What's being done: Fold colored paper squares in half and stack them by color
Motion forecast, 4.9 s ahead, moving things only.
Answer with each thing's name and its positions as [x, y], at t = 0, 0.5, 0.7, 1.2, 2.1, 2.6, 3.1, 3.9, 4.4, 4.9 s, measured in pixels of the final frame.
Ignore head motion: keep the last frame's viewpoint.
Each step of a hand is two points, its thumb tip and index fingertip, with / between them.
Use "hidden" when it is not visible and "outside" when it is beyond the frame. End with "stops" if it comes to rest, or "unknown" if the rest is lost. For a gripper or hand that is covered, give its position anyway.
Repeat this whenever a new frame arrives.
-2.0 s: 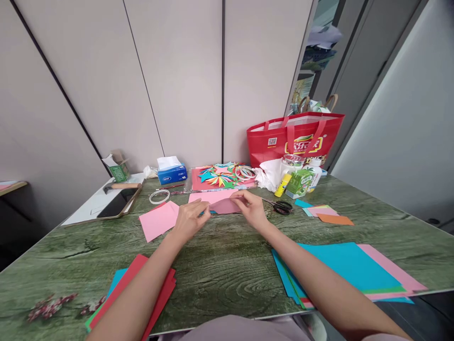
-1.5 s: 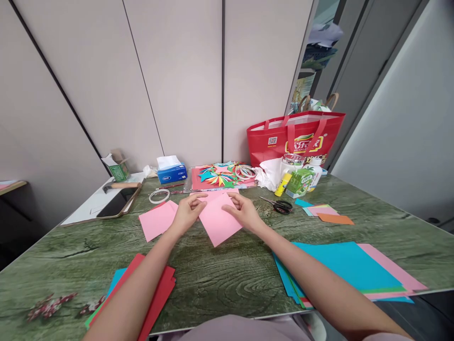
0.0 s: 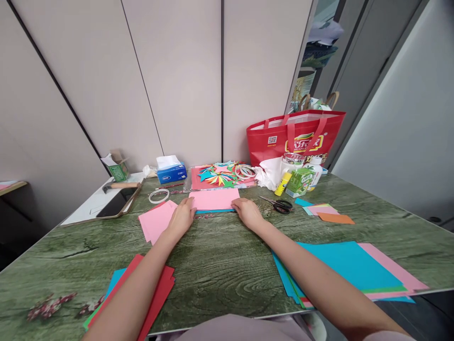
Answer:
pink paper sheet: [214, 199] [214, 199] [214, 199] [214, 199] [212, 203] [217, 213] [215, 214] stops
left hand: [194, 208]/[195, 198] [195, 204]/[200, 198] [203, 207]/[208, 206] [209, 203]/[208, 202] [218, 211]/[215, 201] [214, 207]/[210, 198] [213, 206]/[210, 202] [213, 206]/[209, 201] [211, 205]/[207, 200] [213, 208]/[211, 203]

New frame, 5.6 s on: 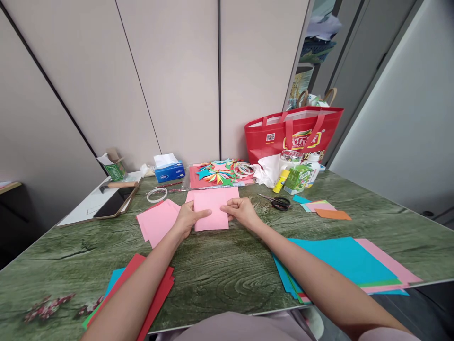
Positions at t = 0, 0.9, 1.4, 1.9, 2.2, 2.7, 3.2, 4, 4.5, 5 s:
pink paper sheet: [211, 210] [213, 209] [213, 210] [214, 211] [213, 211] [217, 203] [216, 202] [220, 195] [220, 197] [217, 208]
left hand: [213, 211]/[209, 204] [207, 205]/[201, 206] [204, 203]/[198, 206] [201, 199]/[197, 202] [200, 197]/[199, 198] [202, 198]/[208, 205] [208, 201]/[200, 213] [210, 202]/[214, 204] [207, 202]/[211, 205] [211, 213]/[219, 209]
right hand: [220, 210]/[225, 210] [224, 205]/[229, 206] [223, 206]/[228, 207] [223, 207]/[229, 208] [224, 206]/[229, 208] [227, 202]/[232, 203] [227, 202]/[231, 202] [231, 197]/[234, 197] [233, 194]/[241, 179] [222, 208]/[218, 208]

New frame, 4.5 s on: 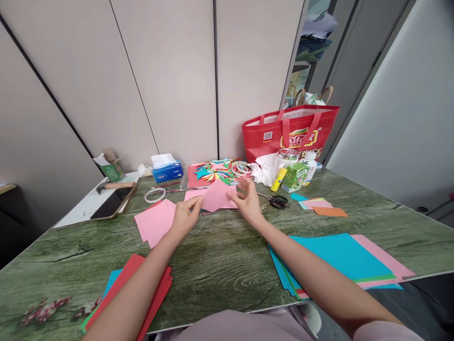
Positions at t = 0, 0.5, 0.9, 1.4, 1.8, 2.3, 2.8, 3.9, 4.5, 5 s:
pink paper sheet: [218, 196] [215, 208] [219, 204] [201, 184] [186, 199] [169, 215] [156, 220] stops
pink paper sheet: [197, 196] [197, 196] [197, 196] [197, 196] [197, 196] [209, 196] [204, 195] [213, 208] stops
left hand: [205, 201]/[209, 205] [209, 212]/[217, 209] [206, 208]/[212, 204] [187, 192]/[190, 193] unknown
right hand: [230, 193]/[239, 178] [220, 207]/[216, 207] [231, 195]/[229, 195] [227, 199]/[228, 184] [226, 211]/[224, 200] [230, 201]/[228, 205] [226, 206]/[221, 203] [221, 205]/[224, 204] [221, 205]/[227, 209] [220, 206]/[225, 209]

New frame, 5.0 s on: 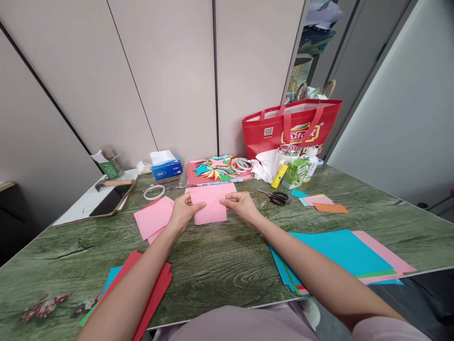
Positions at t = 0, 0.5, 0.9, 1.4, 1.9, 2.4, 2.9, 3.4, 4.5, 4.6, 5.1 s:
left hand: [208, 205]/[204, 195] [208, 203]/[205, 193] [208, 202]/[204, 193] [212, 210]/[210, 200] [213, 211]/[211, 203] [212, 209]/[209, 203] [212, 208]/[209, 202] [212, 209]/[209, 202] [208, 203]/[205, 208] stops

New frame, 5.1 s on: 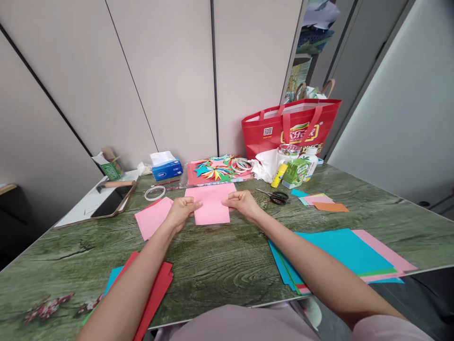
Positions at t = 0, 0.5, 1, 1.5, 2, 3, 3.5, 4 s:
pink paper sheet: [211, 207] [212, 208] [213, 209] [212, 208] [214, 200] [215, 194] stops
left hand: [205, 205]/[203, 206] [204, 202]/[200, 203] [201, 199]/[199, 200] [199, 197]/[198, 199] [204, 201]/[199, 210] [207, 206]/[214, 200] [207, 208]/[214, 204] [204, 205]/[211, 199]
right hand: [222, 205]/[228, 204] [222, 206]/[228, 205] [222, 206]/[228, 205] [222, 205]/[227, 204] [225, 200]/[228, 199] [223, 202]/[222, 189] [222, 205]/[216, 205] [226, 200]/[221, 190]

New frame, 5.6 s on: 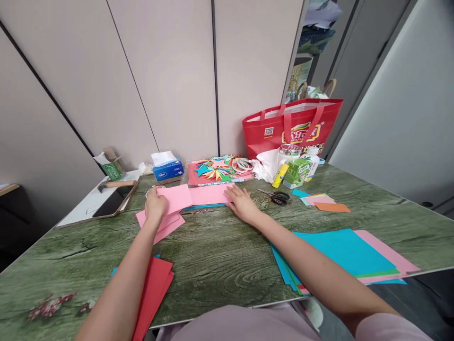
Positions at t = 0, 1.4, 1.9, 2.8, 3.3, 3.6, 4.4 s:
pink paper sheet: [210, 195] [205, 200] [211, 208] stops
right hand: [228, 203]/[223, 192] [222, 216]/[217, 216] [219, 207]/[216, 201] [219, 205]/[225, 205] [220, 203]/[221, 203] stops

